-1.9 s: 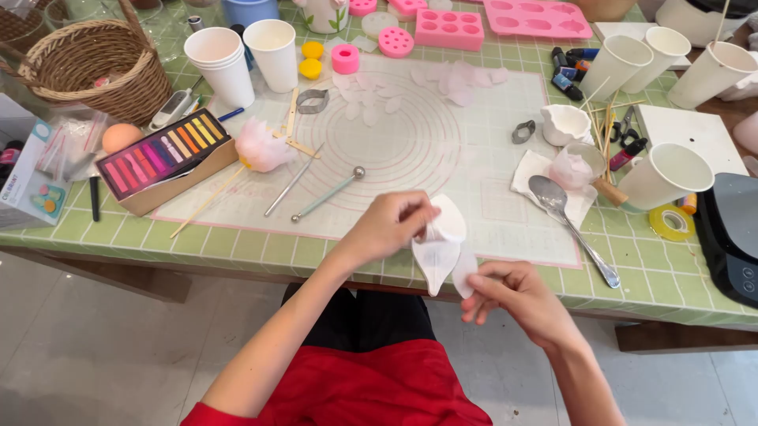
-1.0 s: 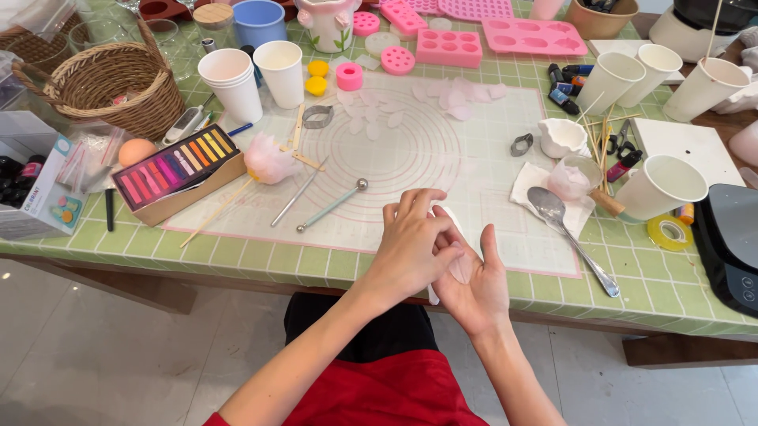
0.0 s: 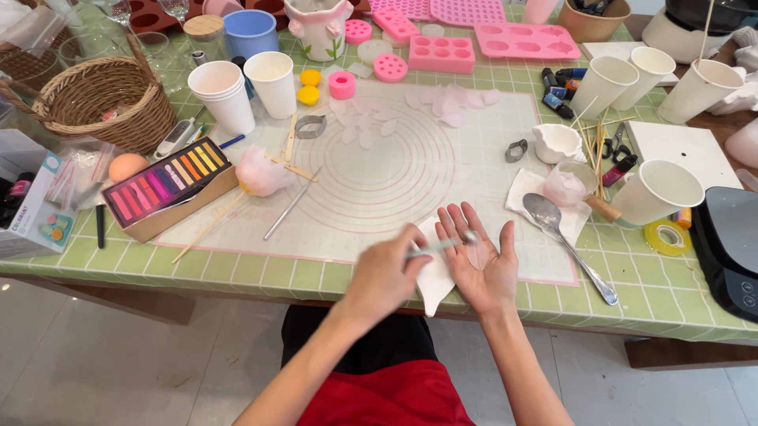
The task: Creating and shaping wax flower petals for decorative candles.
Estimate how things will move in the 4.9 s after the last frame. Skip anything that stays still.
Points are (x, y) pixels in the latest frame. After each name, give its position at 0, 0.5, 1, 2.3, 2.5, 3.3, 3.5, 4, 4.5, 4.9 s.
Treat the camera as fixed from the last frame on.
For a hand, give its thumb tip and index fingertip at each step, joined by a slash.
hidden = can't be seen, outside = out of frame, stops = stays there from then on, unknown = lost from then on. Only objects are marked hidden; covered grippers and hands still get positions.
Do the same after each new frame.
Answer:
teal ball-tipped shaping tool: (434, 246) (453, 252) (462, 263) (446, 259) (449, 257) (453, 259) (456, 264) (456, 259) (458, 254) (452, 250)
left hand: (428, 255)/(417, 246) (437, 259)/(432, 260) (442, 277)/(444, 273) (437, 266)/(425, 267) (441, 263)/(427, 265) (447, 266)/(432, 270) (448, 272)/(432, 276) (446, 261)/(435, 268) (447, 254)/(428, 253) (445, 254)/(426, 254)
right hand: (514, 219)/(463, 204) (517, 225)/(465, 213) (526, 228)/(464, 214) (525, 225)/(463, 210) (522, 225)/(463, 211) (531, 227)/(462, 214) (533, 226)/(463, 214) (536, 229)/(462, 215) (531, 229)/(462, 213) (528, 227)/(465, 214)

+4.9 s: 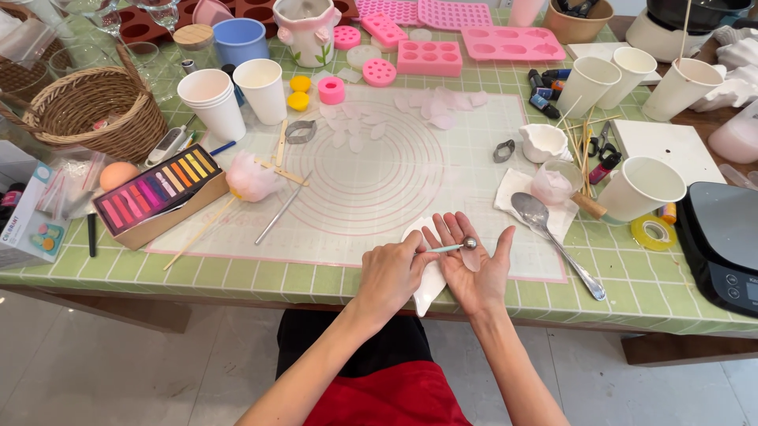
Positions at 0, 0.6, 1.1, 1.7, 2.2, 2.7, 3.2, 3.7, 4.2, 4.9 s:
teal ball-tipped shaping tool: (441, 250) (378, 212) (333, 216) stops
pale pink wax petal: (471, 257) (467, 252) (447, 254) (423, 245) (428, 258) (426, 255) (425, 251) (427, 247) (422, 220) (356, 120)
left hand: (437, 255)/(418, 255) (375, 217)/(370, 220) (367, 221)/(362, 209) (412, 236)/(406, 233) (418, 261)/(425, 247) (413, 254)/(417, 241) (416, 248)/(419, 239) (417, 232)/(417, 226) (416, 216)/(418, 206) (357, 116)/(353, 118)
right hand: (517, 226)/(456, 215) (513, 222)/(454, 205) (486, 217)/(426, 205) (435, 242)/(417, 222) (437, 258)/(416, 260) (432, 257)/(413, 256) (427, 254)/(416, 247) (445, 242)/(420, 229) (428, 235)/(420, 224) (468, 225)/(456, 220)

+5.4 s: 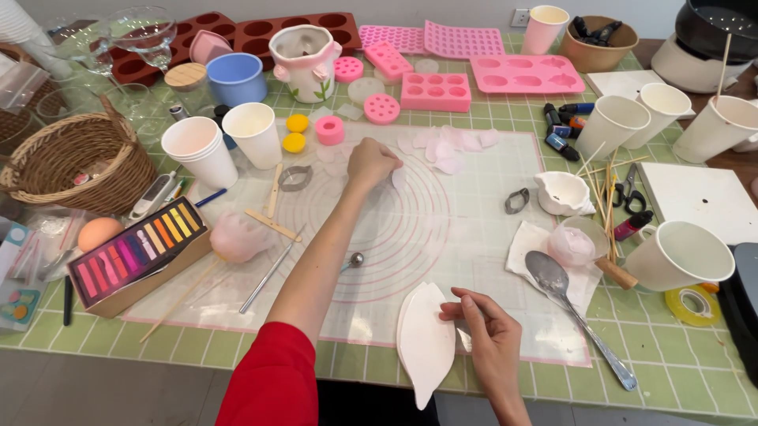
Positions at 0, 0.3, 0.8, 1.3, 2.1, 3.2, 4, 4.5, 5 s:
white leaf-shaped silicone veining mold: (425, 341) (425, 341) (425, 341) (425, 341) (425, 341) (432, 337) (452, 317) stops
pale pink wax petal: (397, 178) (391, 171) (414, 213) (450, 230) (461, 248) (455, 250) (432, 358) (434, 374) (428, 377)
left hand: (400, 165)/(395, 163) (388, 163)/(388, 159) (408, 208)/(411, 204) (436, 223)/(450, 222) (443, 254)/(457, 253) (447, 254)/(447, 250) (436, 372)/(433, 352) (439, 382)/(435, 369) (434, 403)/(427, 388)
right hand: (467, 301)/(455, 291) (468, 300)/(456, 291) (469, 306)/(457, 297) (473, 308)/(459, 299) (476, 308)/(462, 298) outside/(436, 380) (498, 310)/(482, 310) (493, 316)/(479, 318) (487, 323)/(473, 325)

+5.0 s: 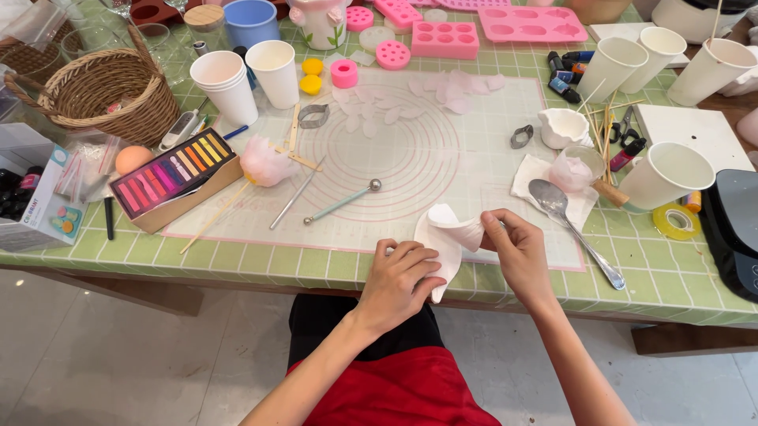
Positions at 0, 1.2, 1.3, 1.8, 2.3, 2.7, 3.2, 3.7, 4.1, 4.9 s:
white leaf-shaped silicone veining mold: (449, 235) (437, 242) (437, 243) (437, 244) (437, 248) (438, 248) (438, 246) (436, 243) stops
left hand: (441, 283)/(435, 271) (418, 273)/(423, 260) (418, 274)/(423, 261) (417, 277)/(421, 263) (413, 285)/(424, 268) (413, 294)/(429, 282) (429, 307)/(432, 283) (428, 290)/(433, 274) (429, 288)/(435, 280) (433, 277)/(434, 270)
right hand: (487, 217)/(475, 224) (450, 280)/(445, 267) (449, 284)/(443, 272) (449, 281)/(439, 270) (442, 309)/(433, 279) (446, 310)/(435, 280) (449, 298)/(442, 275) (454, 286)/(443, 277) (452, 293)/(445, 275) (450, 273)/(448, 266)

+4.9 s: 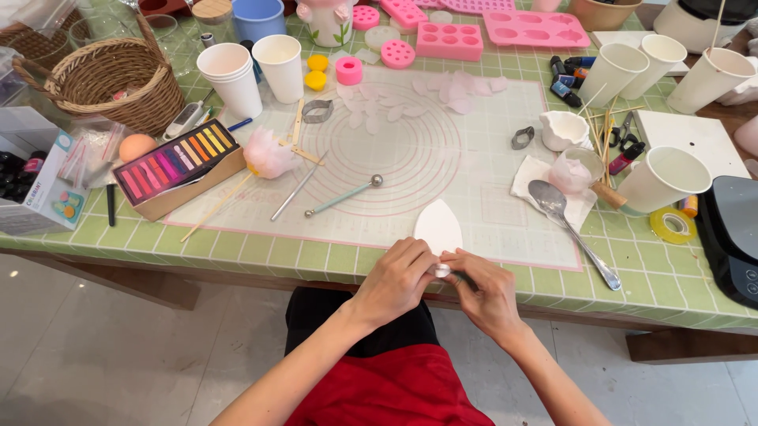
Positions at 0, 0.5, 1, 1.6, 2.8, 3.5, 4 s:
left hand: (431, 273)/(432, 266) (423, 268)/(431, 263) (432, 260)/(429, 259) (421, 260)/(427, 259) (417, 256)/(424, 253) (424, 256)/(431, 244) (432, 260)/(427, 249)
right hand: (447, 270)/(446, 263) (449, 279)/(447, 257) (455, 268)/(446, 251) (457, 277)/(450, 249) (455, 269)/(447, 235) (461, 255)/(445, 241) (458, 257)/(445, 239)

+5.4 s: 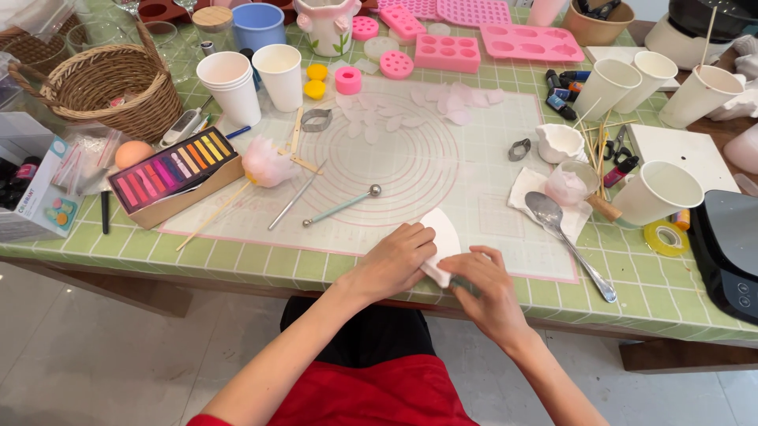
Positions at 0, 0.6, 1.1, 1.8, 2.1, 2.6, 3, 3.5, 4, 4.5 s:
teal ball-tipped shaping tool: (341, 207) (341, 207) (341, 207) (341, 207) (341, 207) (341, 207) (341, 207) (341, 207) (368, 192) (442, 208)
white leaf-shaped silicone veining mold: (439, 243) (440, 245) (440, 236) (432, 227) (433, 228) (446, 238) (458, 258) stops
pale pink wax petal: hidden hidden (438, 269) (438, 263) (439, 262) (514, 224) (488, 233) (464, 262) (476, 244) (488, 233)
left hand: (426, 268)/(423, 259) (433, 285)/(431, 281) (420, 213)/(422, 222) (410, 193)/(412, 203) (409, 192)/(412, 202) (427, 223)/(428, 230) (467, 233)/(471, 231) (461, 256)/(453, 252) (363, 210)/(352, 199) (425, 235)/(414, 220)
right hand: (456, 284)/(445, 266) (492, 281)/(486, 266) (456, 250)/(436, 268) (424, 276)/(437, 244) (428, 274)/(436, 246) (542, 226)/(531, 230) (517, 237)/(494, 231) (504, 225)/(444, 206) (517, 210)/(460, 193) (532, 203)/(474, 186)

